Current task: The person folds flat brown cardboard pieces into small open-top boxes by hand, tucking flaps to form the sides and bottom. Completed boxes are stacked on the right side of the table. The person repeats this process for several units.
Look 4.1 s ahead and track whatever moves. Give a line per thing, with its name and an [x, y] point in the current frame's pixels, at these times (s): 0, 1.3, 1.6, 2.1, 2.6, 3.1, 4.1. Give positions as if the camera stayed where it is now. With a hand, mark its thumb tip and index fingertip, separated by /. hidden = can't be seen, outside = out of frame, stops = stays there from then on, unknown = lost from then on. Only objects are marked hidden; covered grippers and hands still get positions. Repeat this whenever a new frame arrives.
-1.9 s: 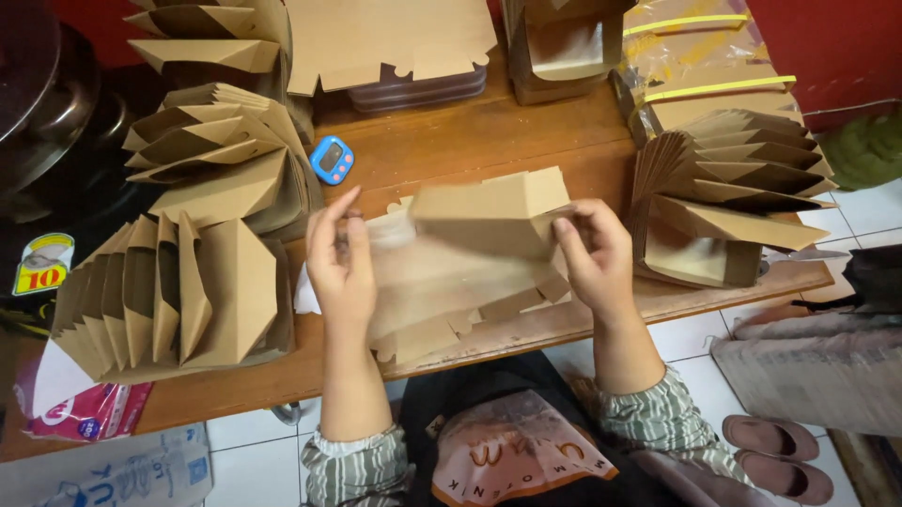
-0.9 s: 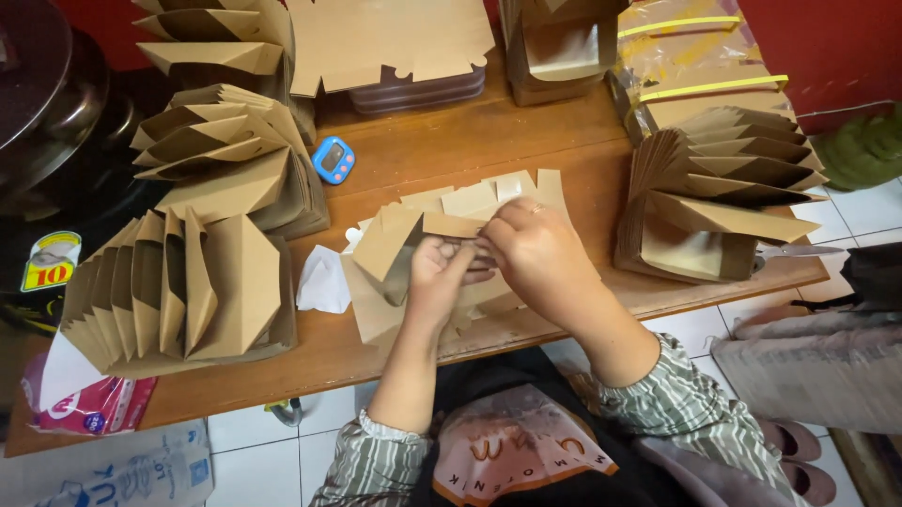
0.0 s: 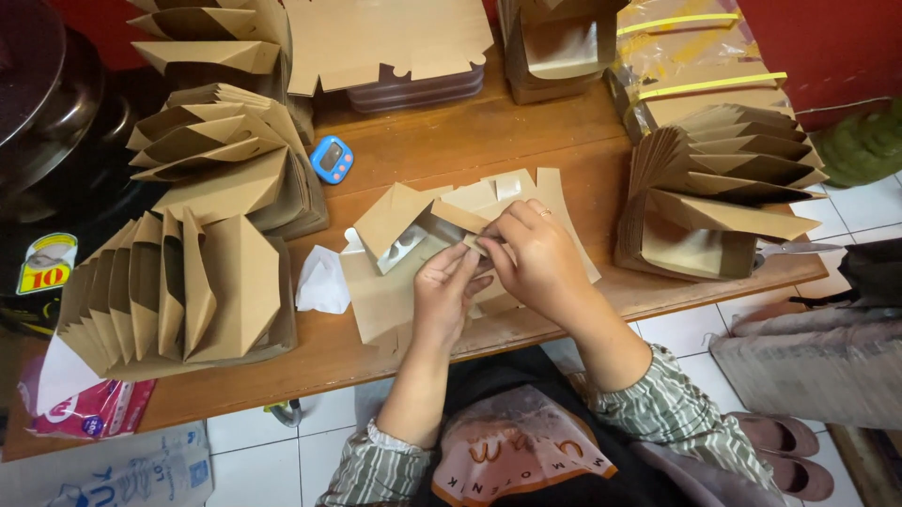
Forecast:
brown cardboard box with lid: [420, 230] [419, 226] [421, 226] [424, 226] [412, 237] [413, 248] [403, 239]
left hand: [475, 253]/[475, 244] [472, 256]/[468, 247] [472, 258]/[468, 250] [472, 260]/[472, 246] [457, 255]/[452, 235] [458, 256]/[459, 248] [465, 255]/[455, 237]
right hand: [485, 239]/[490, 239] [485, 249]/[488, 247] [484, 254]/[485, 254] [483, 256]/[488, 259] [474, 256]/[484, 270] [471, 257]/[475, 258] [475, 260]/[480, 255]

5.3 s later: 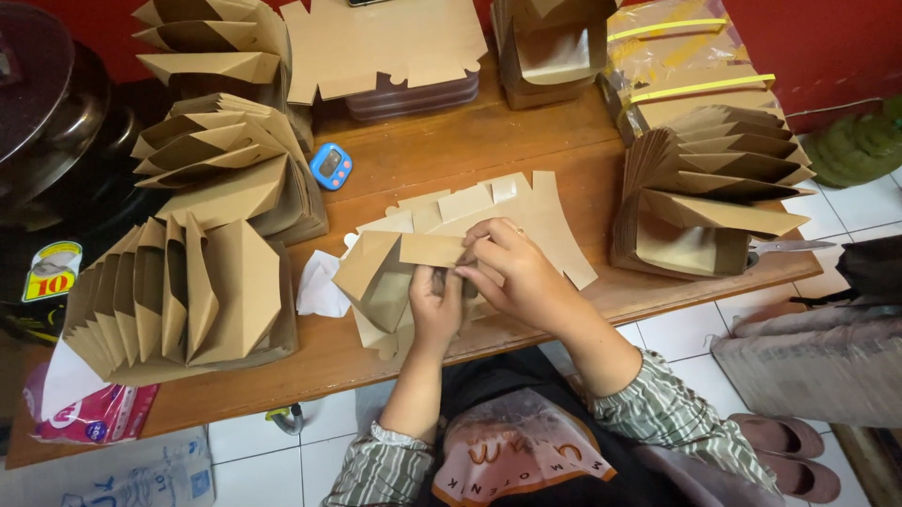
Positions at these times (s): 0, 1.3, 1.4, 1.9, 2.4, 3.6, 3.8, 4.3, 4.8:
brown cardboard box with lid: [399, 273] [462, 261] [462, 262] [476, 267] [470, 283] [506, 312] [506, 324] [500, 349] [542, 362]
left hand: [459, 264]/[452, 241] [411, 223]/[413, 225] [419, 228]/[416, 231] [418, 225]/[405, 232] [419, 233]/[414, 240] [455, 270]/[459, 258] [456, 270]/[457, 285] [447, 275]/[456, 296] [497, 278]/[506, 290]
right hand: [460, 269]/[467, 267] [513, 252]/[513, 200] [520, 241]/[508, 210] [522, 249]/[523, 212] [540, 232]/[528, 197] [519, 260]/[520, 255] [515, 265]/[524, 269] [533, 267]/[527, 280] [576, 273]/[567, 289]

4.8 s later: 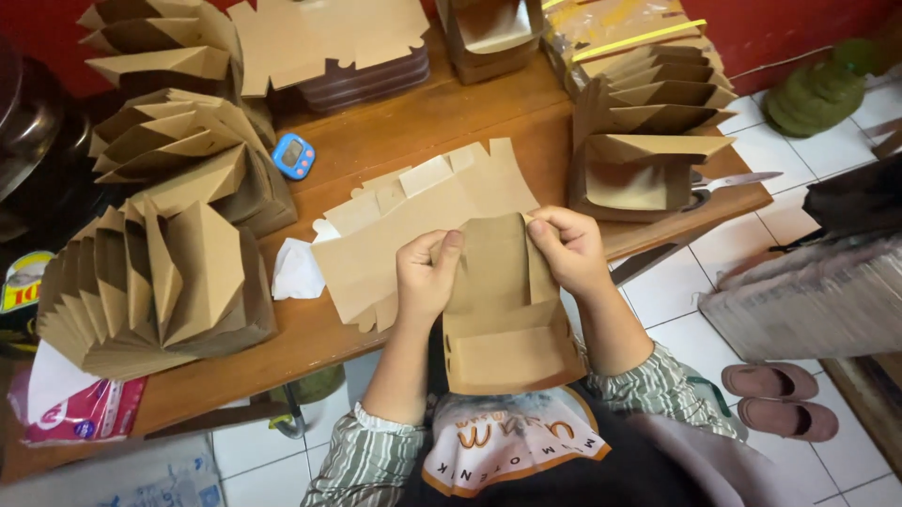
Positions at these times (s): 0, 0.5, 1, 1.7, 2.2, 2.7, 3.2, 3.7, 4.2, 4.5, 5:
brown cardboard box with lid: [507, 306] [540, 316] [547, 278] [545, 244] [506, 205] [539, 159] [581, 215] [575, 221] hidden hidden hidden
stack of nested cardboard boxes: [648, 135] [648, 135] [648, 135] [648, 135] [648, 135] [709, 100] [661, 110] [656, 133] [652, 134] [663, 128] [669, 111]
left hand: [456, 231]/[466, 242] [508, 234]/[517, 244] [510, 193]/[516, 187] [492, 215]/[511, 206] [461, 202]/[474, 197] [502, 162]/[502, 157] [566, 165]/[573, 148] [560, 162]/[565, 165] [566, 161]/[573, 162] [599, 184]/[576, 154] [591, 170]/[581, 139]
right hand: [530, 216]/[523, 233] [573, 231]/[567, 244] [578, 223]/[568, 230] [612, 212]/[587, 235] [601, 210]/[622, 204] [683, 188]/[686, 185] [644, 190]/[658, 198] [642, 207]/[654, 211] [643, 210]/[642, 215] [619, 237]/[632, 210] [618, 192]/[628, 194]

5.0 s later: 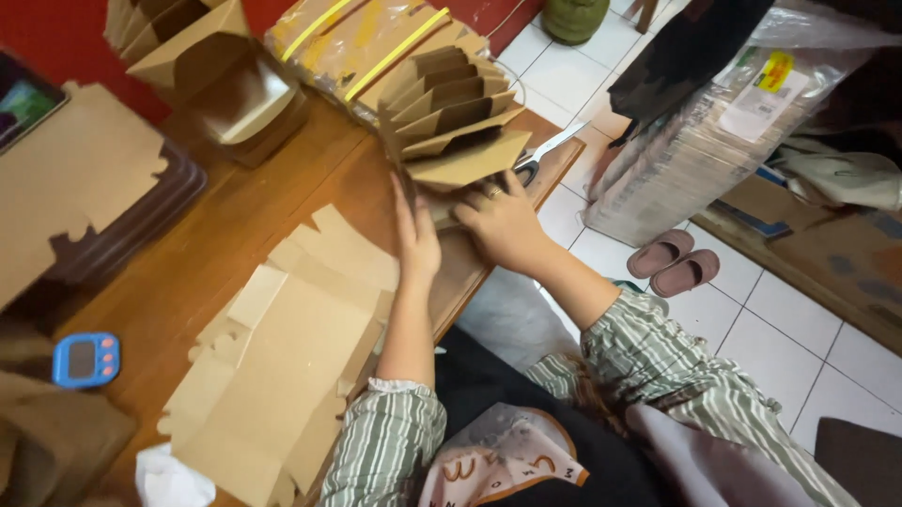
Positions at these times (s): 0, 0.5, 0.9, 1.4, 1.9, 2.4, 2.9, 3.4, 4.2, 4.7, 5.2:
stack of nested cardboard boxes: [451, 130] [409, 178] stops
die-cut brown cardboard box blank: [289, 359] [289, 359] [289, 359] [284, 357] [289, 360] [298, 342] [186, 340] [252, 372] [238, 403] [233, 421] [222, 419]
left hand: [419, 201]/[393, 175] [313, 378]/[301, 355] [322, 440]/[292, 411] [317, 434]/[319, 422] [305, 400]/[306, 406] [267, 391]/[271, 388] [122, 393]/[134, 380] [268, 377]/[244, 359] [291, 385]/[257, 375] [304, 387]/[286, 374] [305, 382]/[293, 367]
right hand: [452, 217]/[462, 212] [325, 358]/[315, 354] [312, 383]/[308, 378] [311, 372]/[317, 367] [302, 481]/[284, 475] [320, 458]/[308, 452] [330, 440]/[315, 425] [336, 400]/[295, 401] [293, 385]/[318, 371] [285, 388]/[307, 377] [282, 370]/[305, 362]

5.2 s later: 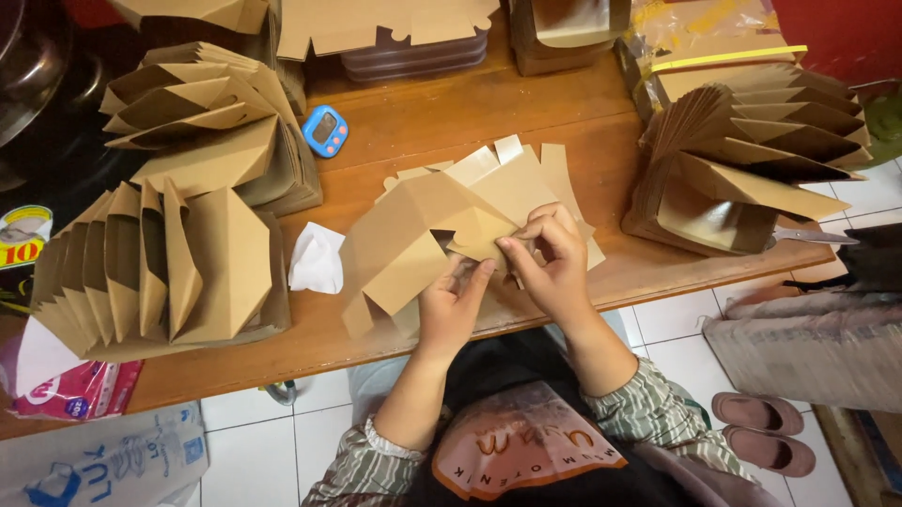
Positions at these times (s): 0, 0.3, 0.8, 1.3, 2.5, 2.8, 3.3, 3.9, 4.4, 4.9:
die-cut brown cardboard box blank: [423, 239] [427, 241] [423, 238] [496, 201] [466, 220] [434, 228] [450, 217] [475, 224] [459, 249] [448, 248]
left hand: [495, 260]/[490, 243] [488, 263]/[482, 251] [494, 264]/[494, 256] [491, 275]/[487, 267] [466, 259]/[470, 243] [476, 277]/[459, 247] [426, 271]/[406, 224] [449, 256]/[457, 219] [472, 277]/[453, 266] [484, 268]/[474, 239]
right hand: [501, 236]/[519, 244] [493, 248]/[507, 250] [502, 253]/[514, 256] [512, 253]/[521, 210] [514, 265]/[504, 247] [486, 265]/[493, 251] [570, 197]/[546, 176] [505, 248]/[500, 247] [512, 237]/[514, 236] [513, 232]/[502, 204]

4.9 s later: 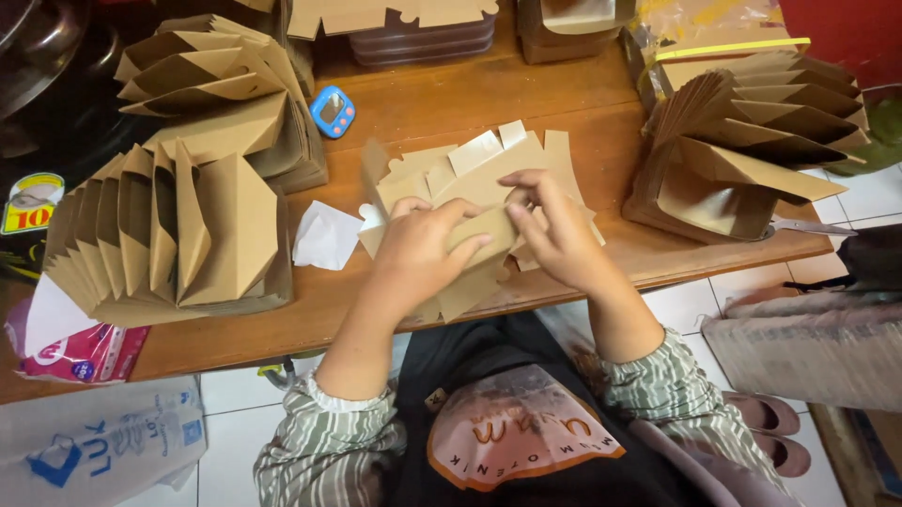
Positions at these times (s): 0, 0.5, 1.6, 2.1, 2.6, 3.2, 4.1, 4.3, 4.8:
die-cut brown cardboard box blank: [451, 225] [440, 229] [428, 234] [434, 246] [449, 187] [450, 190] [454, 206] [466, 201] [501, 222]
left hand: [485, 246]/[476, 218] [460, 235]/[455, 236] [447, 245]/[447, 229] [460, 247]/[448, 256] [443, 214]/[449, 201] [470, 251]/[457, 218] [489, 244]/[485, 251] [508, 257]/[494, 246] [478, 291]/[473, 302]
right hand: [515, 210]/[504, 182] [481, 228]/[501, 197] [479, 258]/[467, 239] [459, 270]/[487, 251] [469, 265]/[472, 256] [491, 241]/[509, 244] [502, 247]/[512, 241] [501, 247]/[510, 246] [581, 172]/[565, 163]

